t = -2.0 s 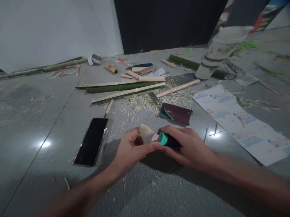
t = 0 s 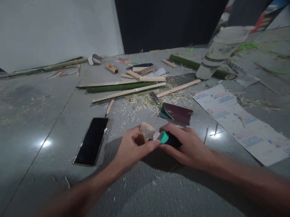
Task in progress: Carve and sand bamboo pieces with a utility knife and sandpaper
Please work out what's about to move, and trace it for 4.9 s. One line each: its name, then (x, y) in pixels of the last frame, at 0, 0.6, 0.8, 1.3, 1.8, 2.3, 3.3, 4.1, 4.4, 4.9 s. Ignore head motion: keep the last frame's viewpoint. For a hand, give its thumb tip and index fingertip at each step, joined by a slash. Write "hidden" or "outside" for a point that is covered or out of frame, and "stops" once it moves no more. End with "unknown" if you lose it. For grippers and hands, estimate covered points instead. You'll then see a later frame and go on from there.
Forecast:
short pale bamboo piece: (145, 131) (146, 131) (146, 131) (146, 131) (144, 131) (143, 132) (146, 136) (137, 133) (136, 129) (140, 146)
green and black utility knife: (165, 137) (165, 138) (165, 138) (165, 137) (164, 137) (164, 137) (166, 137) (173, 124) (172, 132) (167, 151)
left hand: (161, 140)/(150, 143) (161, 140)/(150, 142) (161, 140)/(149, 142) (161, 140)/(149, 143) (159, 138)/(149, 142) (159, 135)/(149, 141) (150, 129)/(152, 141) (137, 120)/(142, 128) (141, 129)/(143, 129) (164, 162)/(154, 155)
right hand: (158, 144)/(162, 138) (158, 143)/(162, 139) (158, 143)/(162, 139) (159, 143)/(162, 139) (158, 140)/(163, 138) (159, 139)/(164, 137) (159, 140)/(164, 138) (164, 129)/(167, 125) (164, 136)/(165, 130) (160, 159)/(160, 149)

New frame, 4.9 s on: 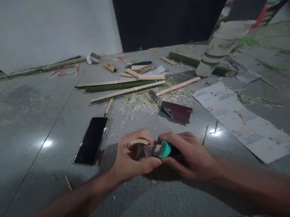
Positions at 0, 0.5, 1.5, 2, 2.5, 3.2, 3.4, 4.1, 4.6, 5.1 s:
short pale bamboo piece: (139, 145) (141, 147) (139, 149) (142, 146) (143, 148) (143, 149) (143, 151) (136, 150) (138, 147) (140, 146)
green and black utility knife: (166, 149) (166, 151) (169, 146) (167, 154) (167, 154) (167, 156) (167, 157) (170, 144) (166, 153) (166, 154)
left hand: (163, 161)/(153, 154) (167, 164)/(153, 157) (171, 164)/(152, 162) (172, 170)/(155, 160) (172, 171)/(152, 163) (172, 174)/(152, 164) (177, 179)/(151, 166) (162, 150)/(144, 164) (175, 168)/(151, 162) (174, 168)/(151, 163)
right hand: (159, 158)/(159, 148) (160, 158)/(159, 148) (160, 156)/(161, 147) (163, 163)/(160, 152) (164, 166)/(161, 154) (161, 167)/(160, 156) (161, 170)/(160, 159) (160, 152)/(164, 150) (160, 161)/(164, 157) (160, 163)/(162, 158)

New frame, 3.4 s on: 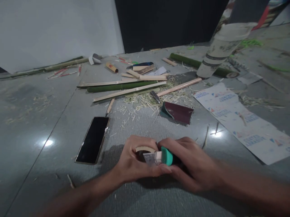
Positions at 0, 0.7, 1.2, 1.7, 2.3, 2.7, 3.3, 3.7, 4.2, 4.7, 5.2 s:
short pale bamboo piece: (144, 150) (138, 149) (140, 146) (141, 146) (141, 146) (141, 145) (138, 145) (138, 144) (139, 146) (139, 143) (143, 141)
green and black utility knife: (168, 157) (170, 144) (167, 152) (167, 154) (167, 154) (167, 152) (171, 144) (167, 151) (167, 154) (169, 146) (167, 152)
left hand: (178, 178)/(152, 166) (163, 150)/(145, 164) (175, 167)/(152, 161) (175, 167)/(152, 162) (175, 167)/(151, 164) (172, 162)/(148, 163) (166, 152)/(143, 162) (175, 165)/(149, 160) (175, 166)/(145, 165) (171, 159)/(152, 155) (173, 170)/(155, 146)
right hand: (162, 169)/(161, 159) (161, 152)/(165, 149) (160, 160)/(165, 157) (161, 162)/(163, 158) (161, 162)/(162, 157) (161, 159)/(165, 156) (162, 149)/(168, 147) (161, 158)/(166, 155) (159, 160)/(165, 158) (160, 153)/(166, 150) (162, 160)/(167, 156)

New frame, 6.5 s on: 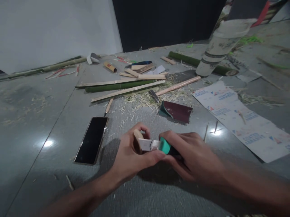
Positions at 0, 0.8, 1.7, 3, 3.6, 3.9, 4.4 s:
short pale bamboo piece: (138, 138) (143, 139) (141, 139) (140, 141) (140, 141) (141, 142) (141, 144)
green and black utility knife: (166, 146) (165, 148) (165, 141) (173, 117) (185, 113) (189, 114) (189, 124)
left hand: (169, 156)/(148, 142) (169, 159)/(146, 150) (164, 140)/(150, 154) (145, 130)/(151, 128) (137, 124)/(152, 121) (139, 127)/(150, 123) (140, 128)/(150, 125)
right hand: (160, 152)/(165, 150) (160, 157)/(164, 152) (162, 141)/(164, 142) (166, 120)/(165, 119) (184, 105)/(174, 112) (189, 113)/(176, 116) (186, 124)/(174, 122)

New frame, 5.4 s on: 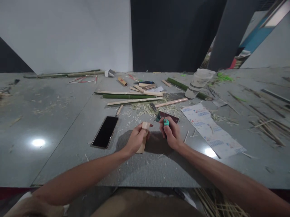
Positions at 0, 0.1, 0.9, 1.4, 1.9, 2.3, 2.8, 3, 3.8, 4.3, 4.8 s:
short pale bamboo piece: (143, 137) (143, 138) (142, 139) (144, 139) (144, 139) (144, 139) (144, 140) (144, 139) (146, 165) stops
green and black utility knife: (166, 124) (166, 124) (165, 130) (163, 128) (162, 128) (162, 128) (163, 127) (166, 125) (171, 154) (164, 162) (165, 165)
left hand: (148, 128)/(153, 127) (148, 128)/(153, 128) (147, 131)/(151, 129) (148, 131)/(152, 129) (149, 131)/(153, 129) (149, 131)/(152, 129) (149, 132)/(152, 130) (148, 131)/(152, 129) (154, 159)/(156, 153) (157, 163)/(154, 165) (158, 163)/(152, 176)
right hand: (163, 125)/(159, 124) (163, 125)/(159, 125) (163, 129)/(158, 129) (160, 129)/(156, 128) (160, 130)/(156, 129) (159, 130)/(156, 128) (161, 127)/(157, 127) (165, 123)/(159, 123) (167, 159)/(164, 147) (161, 166)/(159, 151) (161, 170)/(160, 155)

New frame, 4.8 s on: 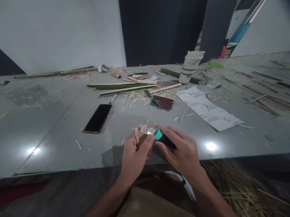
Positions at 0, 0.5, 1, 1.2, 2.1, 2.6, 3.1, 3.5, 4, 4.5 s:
short pale bamboo piece: (140, 139) (138, 141) (138, 142) (138, 140) (136, 136) (137, 139) (136, 142) (135, 141) (136, 136) (132, 160)
green and black utility knife: (160, 136) (158, 139) (158, 140) (157, 139) (155, 137) (157, 139) (155, 142) (155, 140) (166, 137) (155, 155)
left hand: (152, 133)/(148, 149) (152, 137)/(144, 154) (152, 139)/(141, 152) (152, 138)/(142, 151) (147, 132)/(142, 147) (151, 136)/(144, 147) (153, 139)/(144, 152) (149, 137)/(145, 152) (140, 132)/(148, 137) (158, 162)/(146, 158)
right hand: (156, 141)/(154, 126) (156, 145)/(151, 129) (155, 146)/(151, 131) (155, 144)/(151, 130) (152, 140)/(152, 127) (153, 144)/(150, 131) (151, 147)/(148, 134) (152, 145)/(149, 132) (159, 142)/(157, 132) (151, 162)/(148, 147)

